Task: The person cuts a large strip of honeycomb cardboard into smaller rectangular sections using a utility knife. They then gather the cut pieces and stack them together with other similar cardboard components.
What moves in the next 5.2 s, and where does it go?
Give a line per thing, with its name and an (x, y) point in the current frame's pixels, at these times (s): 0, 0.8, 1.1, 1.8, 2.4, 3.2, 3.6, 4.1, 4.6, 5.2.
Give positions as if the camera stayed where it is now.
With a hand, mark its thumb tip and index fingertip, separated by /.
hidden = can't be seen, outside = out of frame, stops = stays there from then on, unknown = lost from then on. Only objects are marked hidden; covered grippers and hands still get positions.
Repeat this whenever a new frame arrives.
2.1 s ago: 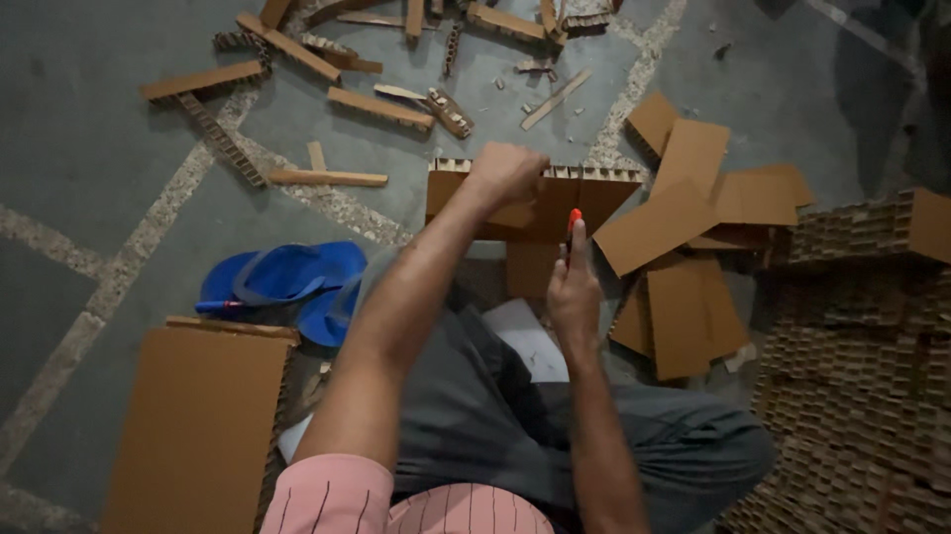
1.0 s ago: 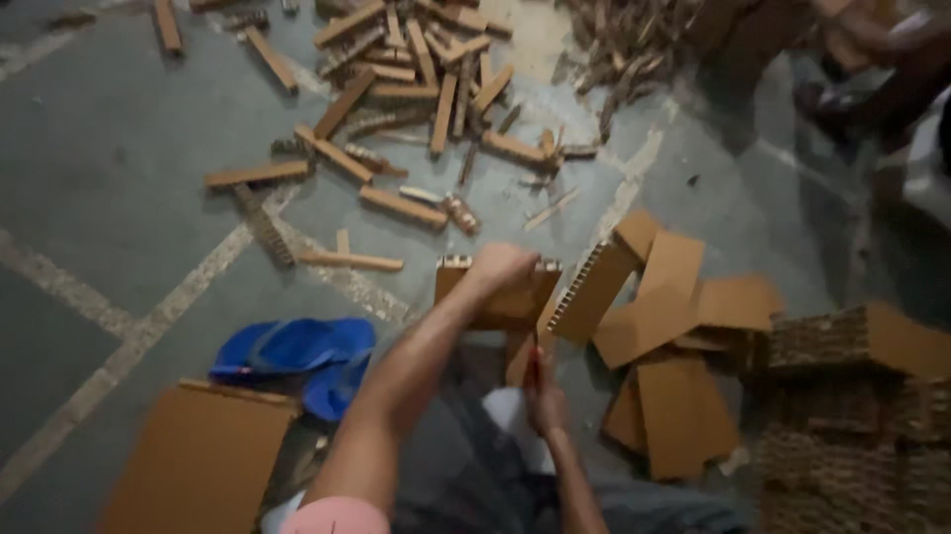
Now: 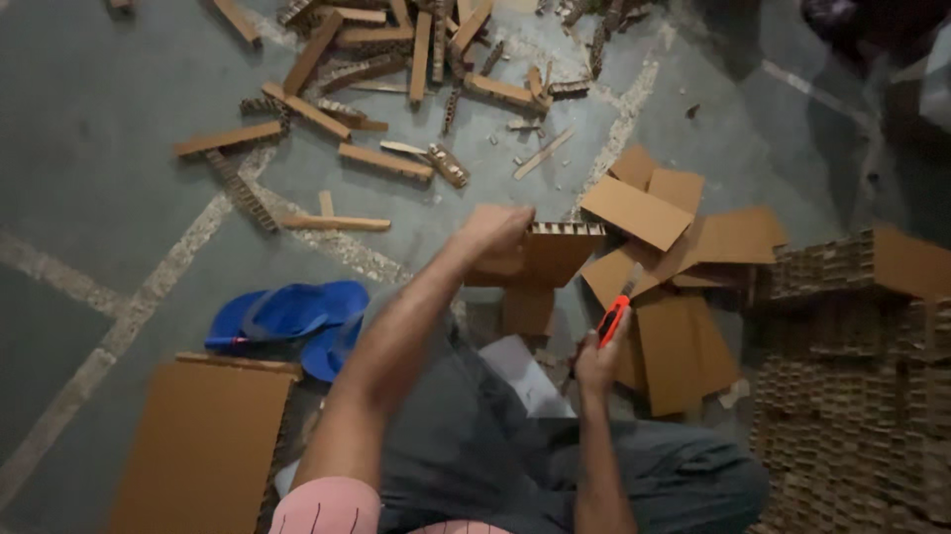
orange utility knife: (612, 320) (551, 268) (552, 262) (543, 333) (534, 336) (520, 362) stops
honeycomb cardboard panel: (535, 255) (531, 257) (532, 262) (509, 275) (502, 194) (517, 225) (494, 215) (452, 193) (487, 216) (501, 215)
rectangular cardboard piece: (636, 212) (636, 212) (636, 212) (636, 212) (636, 212) (636, 212) (636, 212) (636, 212) (642, 210) (545, 225)
rectangular cardboard piece: hidden hidden hidden (589, 279) (589, 279) (577, 315) (553, 302) (493, 269) (584, 215) (522, 188)
scuffed cardboard piece: (528, 311) (528, 311) (528, 311) (528, 311) (528, 311) (528, 311) (528, 311) (452, 267) stops
left hand: (520, 246)/(522, 228) (518, 239)/(525, 224) (518, 242)/(527, 225) (518, 253)/(517, 238) (467, 187)/(448, 146) (489, 241)/(474, 220) (470, 236)/(465, 224) (450, 232)/(434, 221) (469, 248)/(459, 230) (502, 253)/(490, 227)
right hand: (591, 332)/(629, 307) (540, 306)/(560, 266) (540, 298)/(559, 256) (535, 337)/(544, 302) (532, 357)/(540, 334) (560, 335)/(605, 304) (561, 292)/(595, 281) (489, 299)/(508, 271) (629, 242)/(636, 230) (545, 252)/(567, 234)

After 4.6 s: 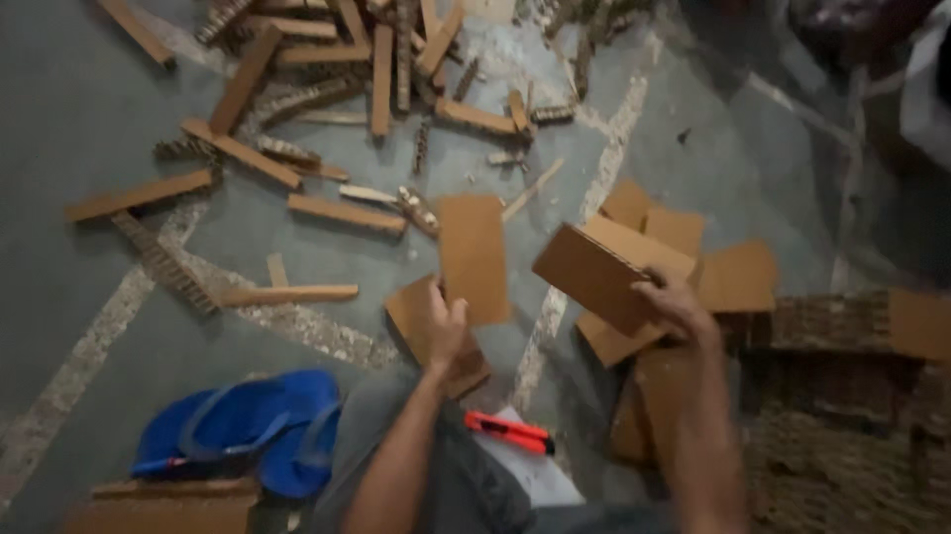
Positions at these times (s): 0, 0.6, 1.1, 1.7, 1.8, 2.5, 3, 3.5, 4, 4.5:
honeycomb cardboard panel: (474, 260) (493, 264) (511, 264) (526, 259) (526, 259) (528, 259) (531, 265) (535, 278) hidden hidden
rectangular cardboard piece: (639, 249) (538, 268) (534, 272) (545, 269) (544, 269) (545, 270) (550, 272) hidden hidden hidden
rectangular cardboard piece: (594, 277) (536, 264) (557, 265) (587, 226) (595, 224) (611, 257) (576, 265) hidden hidden hidden
rectangular cardboard piece: (617, 332) (617, 332) (627, 328) (662, 275) (652, 267) (655, 397) (615, 351) (588, 296) hidden hidden
rectangular cardboard piece: (675, 231) (675, 231) (675, 231) (675, 231) (673, 259) (664, 392) (624, 371) (587, 293) hidden hidden
rectangular cardboard piece: (669, 408) (669, 408) (669, 408) (669, 408) (669, 408) (703, 400) (616, 404) (565, 290) hidden hidden
rectangular cardboard piece: (708, 404) (708, 404) (708, 404) (708, 404) (708, 404) (708, 404) (708, 404) (708, 404) (678, 395) (601, 406)
bundle of honeycomb cardboard pieces: hidden hidden hidden hidden hidden hidden hidden (562, 288) (558, 269) (561, 266)
left hand: (455, 298)/(442, 275) (495, 309)/(480, 278) (538, 325)/(522, 263) (536, 319)/(533, 263) (534, 317)/(533, 261) (536, 317)/(534, 261) (536, 321)/(534, 267) (557, 315)/(531, 261) (586, 332)/(565, 266) (587, 332)/(564, 268)
right hand: (627, 286)/(632, 270) (540, 302)/(562, 278) (600, 336)/(653, 334) (651, 292)/(693, 291) (641, 283)/(689, 280) (658, 410)/(666, 396) (623, 362)/(661, 342) (581, 305)/(598, 292) (665, 354)/(680, 346) (623, 411)/(665, 381)

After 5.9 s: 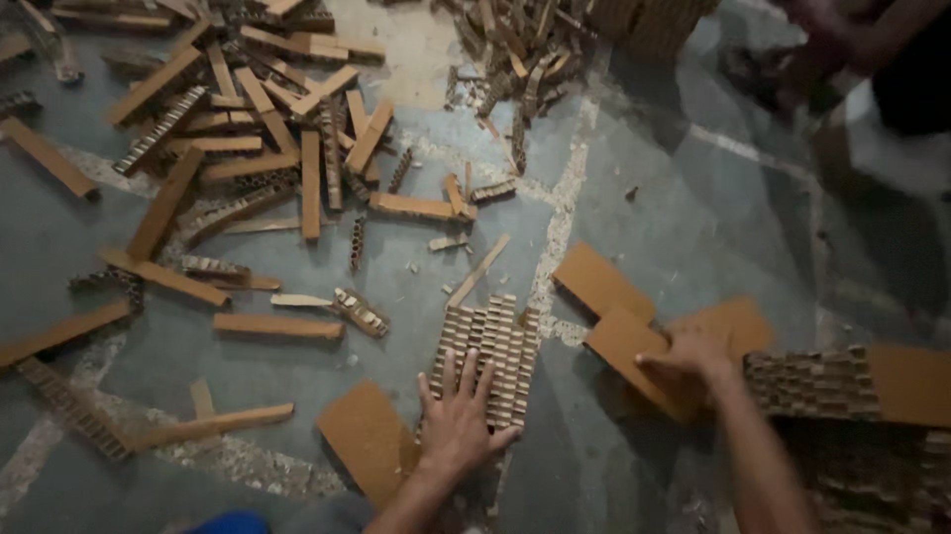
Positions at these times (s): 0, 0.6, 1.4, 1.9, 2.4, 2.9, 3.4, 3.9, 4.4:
rectangular cardboard piece: (642, 360) (649, 443) (652, 437) (627, 422) (633, 522) (569, 412) (554, 398) hidden hidden
rectangular cardboard piece: (728, 329) (728, 329) (683, 362) (656, 447) (625, 490) (600, 394) (588, 378) stops
rectangular cardboard piece: (602, 283) (602, 283) (602, 283) (602, 283) (602, 283) (602, 283) (606, 282) (619, 346) (687, 435)
bundle of honeycomb cardboard pieces: (484, 363) (487, 362) (486, 355) (483, 353) (483, 353) (483, 360) (506, 370) (514, 380) (509, 379)
right hand: (641, 365)/(668, 335) (638, 438)/(672, 419) (682, 355)/(713, 354) (668, 458)/(657, 412) outside/(651, 469) (583, 425)/(631, 378) (606, 331)/(630, 313) (617, 365)/(627, 358) (691, 449)/(651, 413)

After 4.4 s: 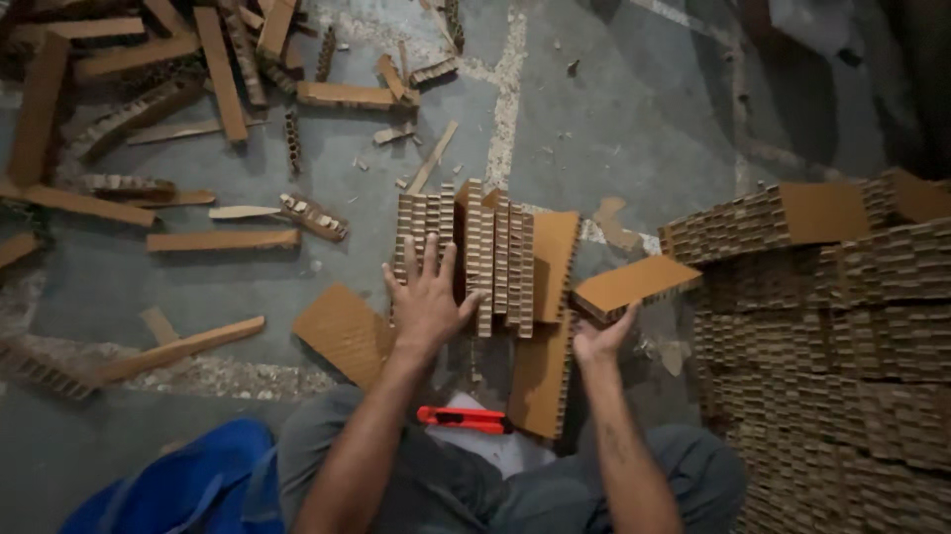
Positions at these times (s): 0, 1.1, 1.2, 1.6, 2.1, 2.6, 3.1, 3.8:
rectangular cardboard piece: (636, 285) (596, 289) (563, 256) hidden hidden hidden hidden hidden
bundle of honeycomb cardboard pieces: (473, 261) (469, 261) (485, 262) (483, 260) (509, 291) (511, 292) (501, 268) (520, 287)
left hand: (480, 295)/(449, 244) (482, 293)/(450, 245) (482, 292)/(449, 245) (438, 261)/(407, 238) (440, 319)/(407, 254) (420, 324)/(412, 277) (436, 274)/(419, 264) (430, 303)/(421, 262)
right hand: (639, 299)/(604, 277) (582, 308)/(608, 287) (573, 275)/(581, 261) (542, 258)/(537, 269) (536, 325)/(560, 284) (526, 334)/(529, 321) (545, 283)/(544, 304) (528, 329)/(528, 314)

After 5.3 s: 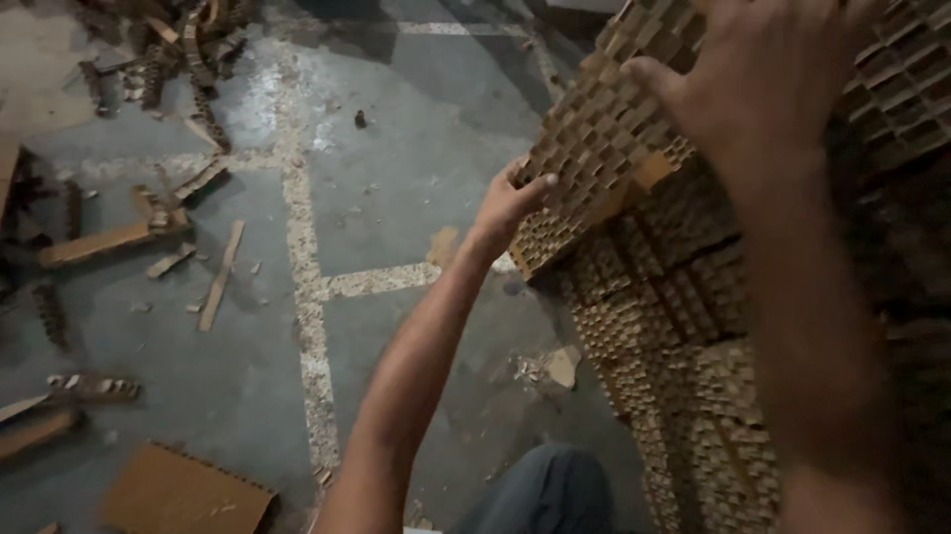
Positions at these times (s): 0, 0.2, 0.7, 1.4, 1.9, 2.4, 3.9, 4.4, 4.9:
orange utility knife: outside outside outside outside outside (340, 494) outside (216, 425) (295, 437)
bundle of honeycomb cardboard pieces: (624, 119) (631, 115) (638, 129) (576, 102) hidden hidden hidden hidden hidden
left hand: (549, 178)/(546, 160) (567, 179)/(555, 163) (574, 183)/(555, 156) (294, 510)/(267, 476) outside outside (190, 524)/(197, 508) outside outside
right hand: (647, 73)/outside (649, 67)/outside (666, 82)/outside (566, 74)/(612, 10) outside/(327, 496) (367, 490)/(366, 456) outside/(290, 531) (222, 436)/(225, 407) (293, 455)/(319, 424)

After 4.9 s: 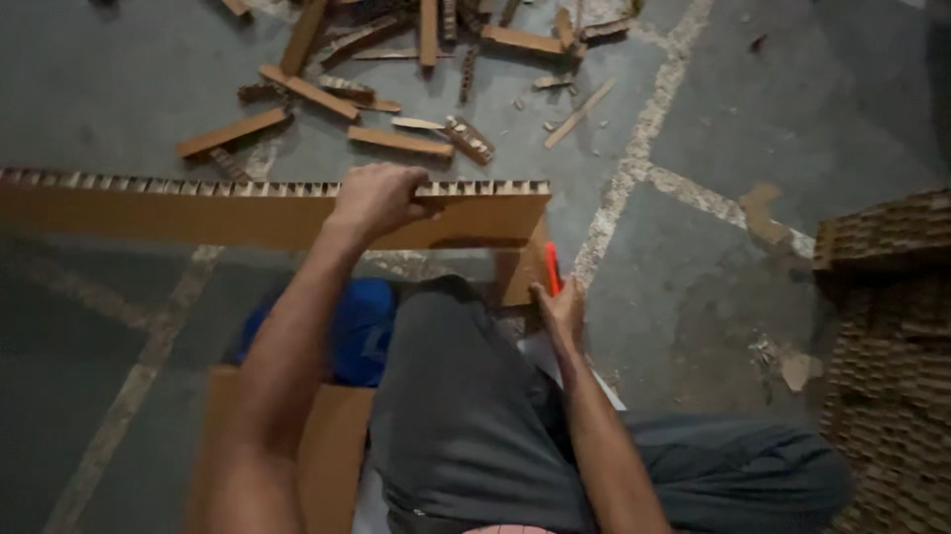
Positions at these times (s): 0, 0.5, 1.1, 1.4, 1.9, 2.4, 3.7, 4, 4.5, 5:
orange utility knife: (553, 270) (661, 323) (750, 323) (539, 127) (634, 323) (646, 273) (617, 250) (620, 244) (621, 319) (616, 246)
long honeycomb cardboard strip: (267, 212) (305, 246) (273, 248) (300, 254) (319, 254) (367, 230) (364, 225) (375, 222) (343, 241) (301, 226)
left hand: (436, 213)/(420, 188) (531, 236)/(516, 217) (542, 228)/(533, 208) (540, 222)/(530, 208) (561, 233)/(555, 207) (564, 216)/(558, 196) (569, 213)/(558, 189) (571, 211)/(560, 191) (559, 221)/(555, 198) (560, 215)/(555, 198)
right hand: (533, 283)/(559, 277) (641, 325)/(647, 325) (728, 289)/(730, 298) (540, 170)/(562, 120) (612, 334)/(633, 315) (631, 305)/(659, 265) (609, 289)/(631, 242) (609, 281)/(630, 242) (608, 327)/(629, 302) (598, 257)/(599, 259)

